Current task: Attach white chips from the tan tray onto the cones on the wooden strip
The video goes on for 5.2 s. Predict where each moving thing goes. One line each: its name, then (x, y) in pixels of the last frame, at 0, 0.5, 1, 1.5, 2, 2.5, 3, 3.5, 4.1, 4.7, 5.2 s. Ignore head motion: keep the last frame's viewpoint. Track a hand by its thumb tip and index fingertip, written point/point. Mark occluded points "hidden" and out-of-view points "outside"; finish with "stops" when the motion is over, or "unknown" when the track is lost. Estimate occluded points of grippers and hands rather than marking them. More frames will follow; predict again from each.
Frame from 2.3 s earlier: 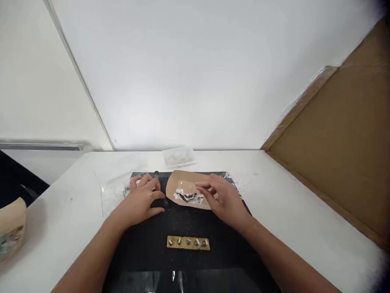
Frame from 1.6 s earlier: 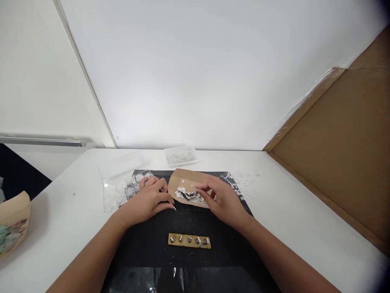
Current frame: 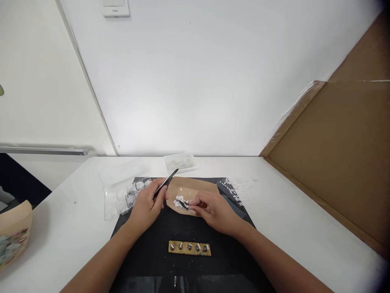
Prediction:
black nail file: (165, 184) (173, 191) (179, 192) (178, 192) (180, 194) (181, 194) (183, 196) (179, 197) stops
translucent blue-green nail tip: hidden hidden (203, 182) (199, 190) (192, 193) (194, 195) (191, 193) (191, 193) (186, 196) stops
left hand: (166, 188)/(169, 183) (171, 193)/(179, 190) (174, 198)/(182, 185) (173, 196)/(181, 184) (177, 200)/(187, 191) (180, 200)/(182, 211) (184, 201)/(186, 214) (184, 199)/(182, 212) (184, 201)/(189, 211) (182, 199)/(184, 212) (181, 199)/(184, 213)
right hand: (194, 206)/(194, 210) (196, 198)/(196, 201) (208, 182)/(207, 186) (204, 191)/(204, 195) (195, 193)/(195, 196) (198, 197)/(198, 199) (194, 193)/(194, 197) (193, 194)/(194, 198) (190, 197)/(192, 204) (189, 195)/(191, 204) (188, 191)/(191, 200)

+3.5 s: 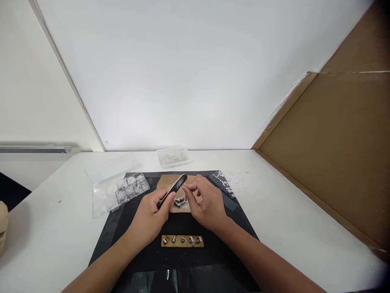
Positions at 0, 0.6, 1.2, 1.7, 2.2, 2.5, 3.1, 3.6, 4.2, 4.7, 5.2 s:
translucent blue-green nail tip: (183, 186) (179, 190) (177, 193) (176, 191) (177, 189) (177, 190) (180, 181) (180, 181) (182, 183) (181, 184) (178, 185)
left hand: (176, 193)/(174, 207) (177, 195)/(182, 205) (174, 193)/(176, 206) (173, 193)/(176, 207) (173, 193)/(175, 206) (173, 193)/(176, 206) (173, 193)/(175, 205) (172, 193)/(174, 204) (171, 193)/(175, 177) (172, 193)/(177, 193) (169, 191)/(173, 197)

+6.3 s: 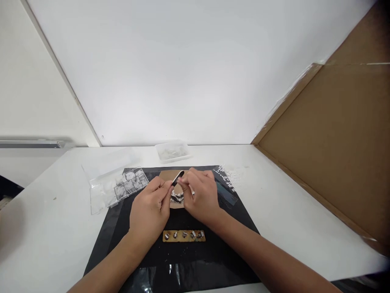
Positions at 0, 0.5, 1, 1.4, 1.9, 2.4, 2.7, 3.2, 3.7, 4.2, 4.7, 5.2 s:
black nail file: (174, 182) (174, 183) (173, 182) (174, 179) (174, 181) (173, 180) (172, 181) (169, 235) stops
translucent blue-green nail tip: (178, 181) (178, 181) (178, 182) (182, 174) (184, 172) (182, 175) (182, 175) (194, 171) (189, 178) (181, 195) (191, 188) (189, 193)
left hand: (172, 187)/(176, 190) (172, 187)/(175, 189) (172, 187)/(175, 189) (171, 186)/(174, 188) (172, 187)/(175, 188) (171, 187)/(174, 188) (172, 187)/(176, 178) (168, 189)/(169, 191) (163, 203)/(168, 198) (180, 197)/(182, 192) (191, 187)/(190, 184) (188, 190)/(187, 189)
right hand: (183, 178)/(186, 188) (183, 177)/(187, 187) (183, 178)/(186, 187) (185, 177)/(187, 185) (186, 173)/(189, 183) (184, 176)/(187, 184) (185, 176)/(187, 183) (196, 172)/(197, 177) (192, 178)/(192, 182) (185, 197)/(190, 198) (192, 188)/(199, 190) (189, 195)/(197, 197)

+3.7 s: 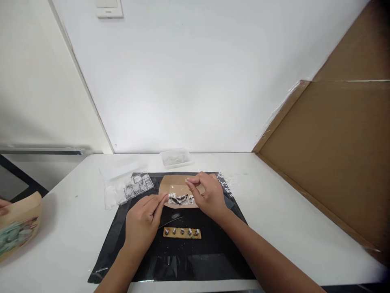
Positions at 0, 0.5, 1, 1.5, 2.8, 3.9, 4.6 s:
translucent blue-green nail tip: (186, 181) (179, 194) (188, 189) (186, 193) (184, 204) (185, 209) (185, 210)
left hand: (164, 200)/(169, 197) (178, 195)/(180, 193) (187, 187)/(188, 186) (185, 190)/(185, 190) (174, 232)/(177, 230) (181, 230)/(185, 229) (180, 232)/(183, 230)
right hand: (189, 181)/(189, 184) (182, 196)/(187, 197) (188, 189)/(195, 191) (186, 194)/(193, 196) (183, 214)/(184, 204) (185, 220)/(185, 208) (185, 223)/(186, 210)

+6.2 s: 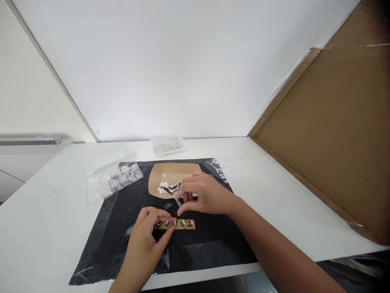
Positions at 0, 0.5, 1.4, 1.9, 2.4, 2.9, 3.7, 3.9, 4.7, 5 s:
translucent blue-green nail tip: (178, 202) (176, 222) (177, 221) hidden hidden hidden (176, 223) stops
left hand: (171, 223)/(171, 220) (170, 228)/(171, 223) (169, 228)/(178, 222) (173, 227)/(178, 227) (174, 223)/(178, 226) (174, 222)/(178, 227) (171, 224)/(176, 222) (172, 226)/(175, 228) (168, 228)/(167, 219) (170, 228)/(165, 220)
right hand: (178, 216)/(180, 202) (173, 236)/(180, 218) (172, 234)/(181, 218) (175, 232)/(180, 208) (181, 214)/(184, 200) (182, 211)/(184, 200) (184, 207)/(185, 198) (184, 206)/(186, 198) (180, 221)/(171, 210) (195, 215)/(189, 213)

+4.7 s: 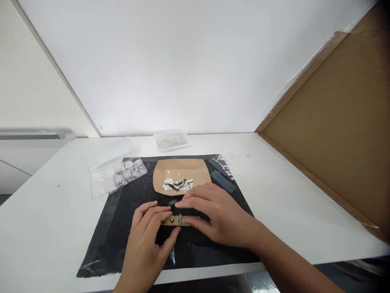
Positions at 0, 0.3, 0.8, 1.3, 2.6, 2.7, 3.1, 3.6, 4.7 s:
left hand: (173, 225)/(172, 216) (175, 225)/(170, 217) (163, 169)/(163, 171) (166, 178)/(185, 165) (156, 172)/(170, 152) (157, 172)/(175, 161) (160, 173)/(175, 161) (152, 170)/(171, 162) (162, 178)/(175, 176)
right hand: (186, 219)/(177, 207) (202, 213)/(196, 211) (190, 172)/(194, 177) (197, 166)/(185, 166) (219, 153)/(203, 147) (220, 155)/(200, 157) (202, 170)/(195, 169) (215, 162)/(215, 151) (198, 190)/(185, 192)

